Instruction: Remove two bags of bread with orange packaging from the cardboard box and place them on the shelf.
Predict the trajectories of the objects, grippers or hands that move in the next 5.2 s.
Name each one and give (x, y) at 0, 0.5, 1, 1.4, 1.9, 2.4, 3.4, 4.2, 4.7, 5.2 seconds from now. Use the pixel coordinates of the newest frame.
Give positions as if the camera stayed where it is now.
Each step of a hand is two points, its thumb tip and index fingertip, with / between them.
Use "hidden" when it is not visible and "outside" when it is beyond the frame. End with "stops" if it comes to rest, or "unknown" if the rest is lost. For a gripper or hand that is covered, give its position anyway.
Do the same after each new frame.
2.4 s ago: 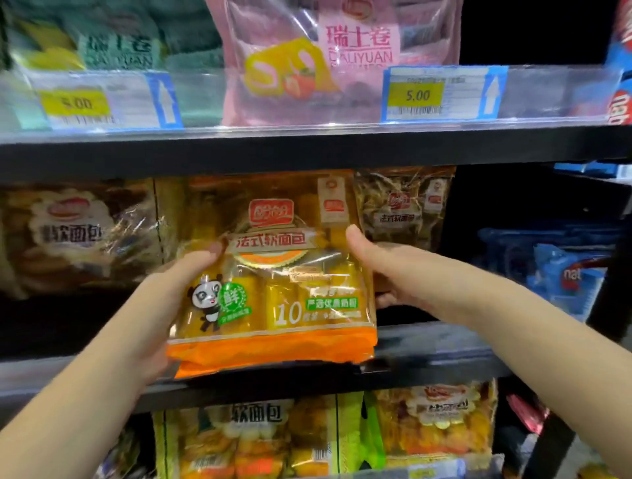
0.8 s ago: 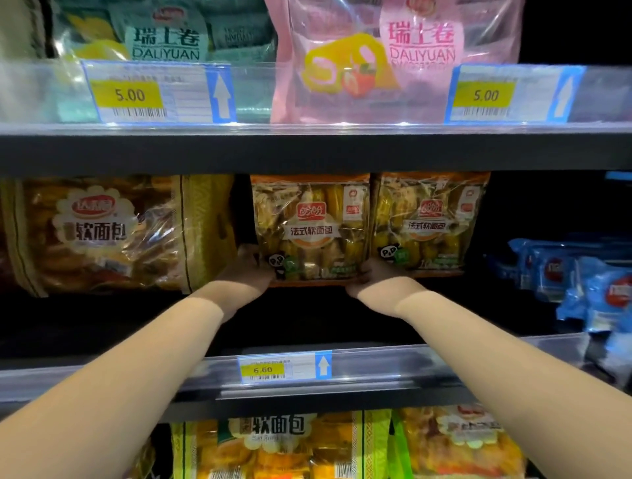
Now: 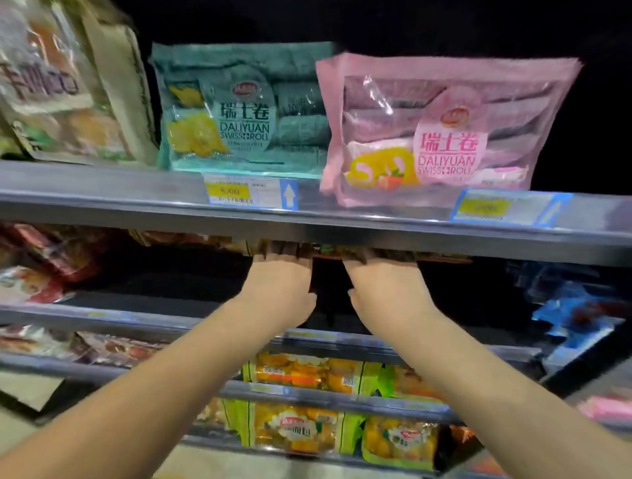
left hand: (316, 290)/(301, 263) (59, 332)/(63, 213) unknown
right hand: (362, 297)/(354, 271) (180, 330)/(200, 205) unknown

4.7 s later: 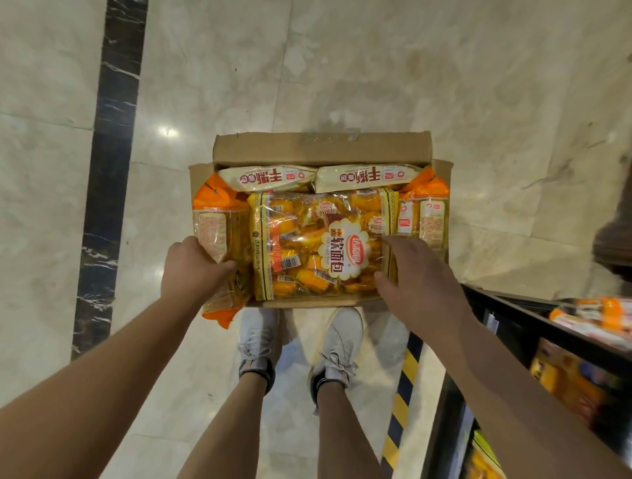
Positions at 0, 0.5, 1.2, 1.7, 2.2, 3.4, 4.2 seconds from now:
orange bread bag with panda: (222, 249) (209, 253) (244, 252) hidden hidden hidden hidden
orange bread bag with panda: (423, 219) (422, 233) (447, 243) outside hidden hidden hidden
left hand: (238, 261)/(209, 248) (221, 278)/(192, 247) (217, 262)/(215, 230) unknown
right hand: (376, 266)/(386, 232) (404, 249)/(448, 228) (441, 251)/(482, 238) unknown

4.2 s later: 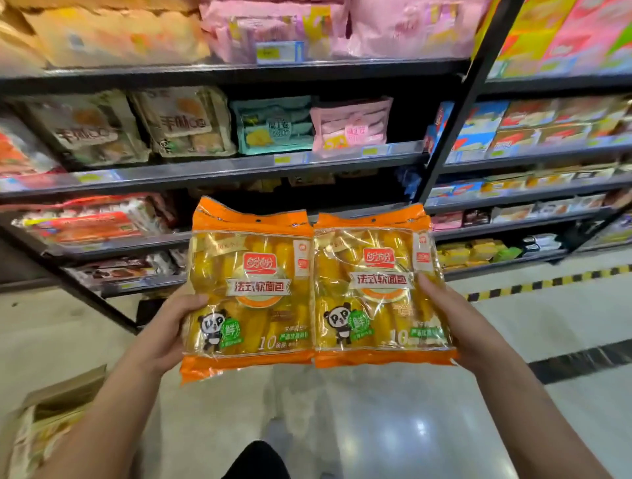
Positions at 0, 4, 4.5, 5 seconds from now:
orange bread bag with panda: (251, 291) hidden (323, 202) (321, 190)
orange bread bag with panda: (381, 288) (357, 173) stops

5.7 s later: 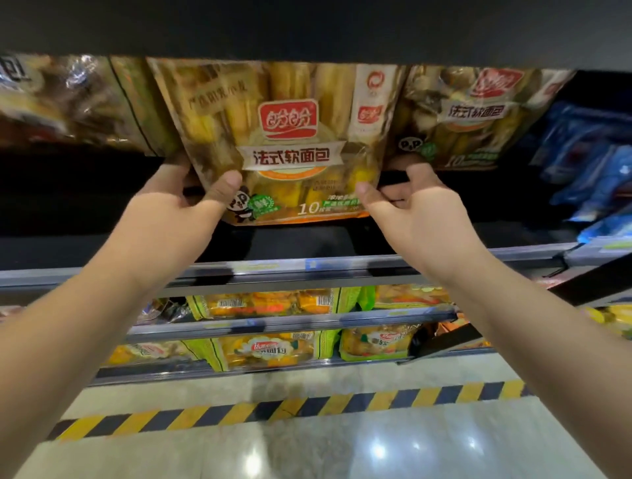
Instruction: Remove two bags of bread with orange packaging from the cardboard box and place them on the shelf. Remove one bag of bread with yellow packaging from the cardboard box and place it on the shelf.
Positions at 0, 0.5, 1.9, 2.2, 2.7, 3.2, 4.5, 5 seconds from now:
orange bread bag with panda: (286, 143) (307, 123) (299, 160) stops
left hand: (238, 166)/(220, 157) (264, 150)/(240, 129) unknown
right hand: (360, 180)/(386, 167) (368, 158)/(385, 140) unknown

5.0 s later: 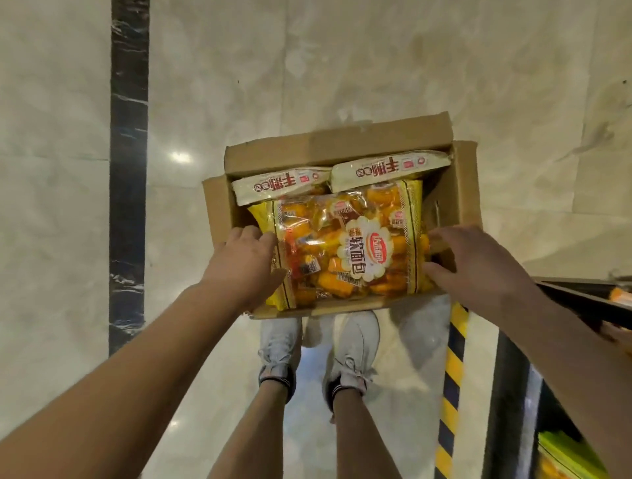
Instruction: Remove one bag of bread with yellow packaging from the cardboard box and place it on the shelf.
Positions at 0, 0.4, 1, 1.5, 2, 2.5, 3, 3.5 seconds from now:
yellow bread bag with flower label: (343, 247) (340, 245) (343, 263) hidden hidden hidden hidden hidden
left hand: (288, 271)/(275, 239) (310, 246)/(295, 241) (292, 258)/(293, 244) unknown
right hand: (419, 266)/(428, 232) (385, 238)/(414, 227) (408, 256)/(418, 246) unknown

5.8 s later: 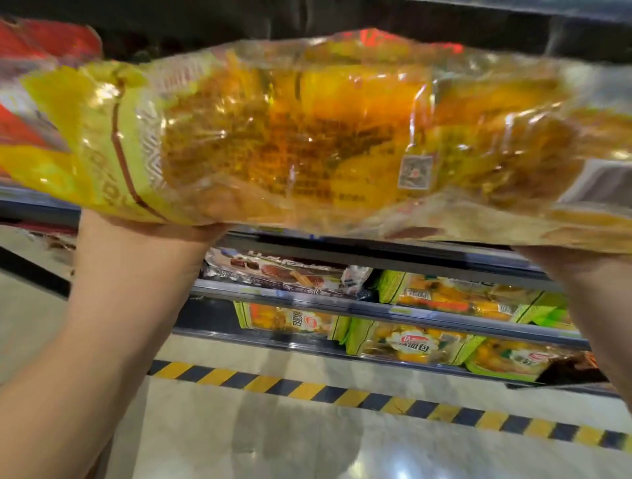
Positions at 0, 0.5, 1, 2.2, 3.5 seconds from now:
yellow bread bag with flower label: hidden (366, 139) (360, 132) (363, 119) hidden

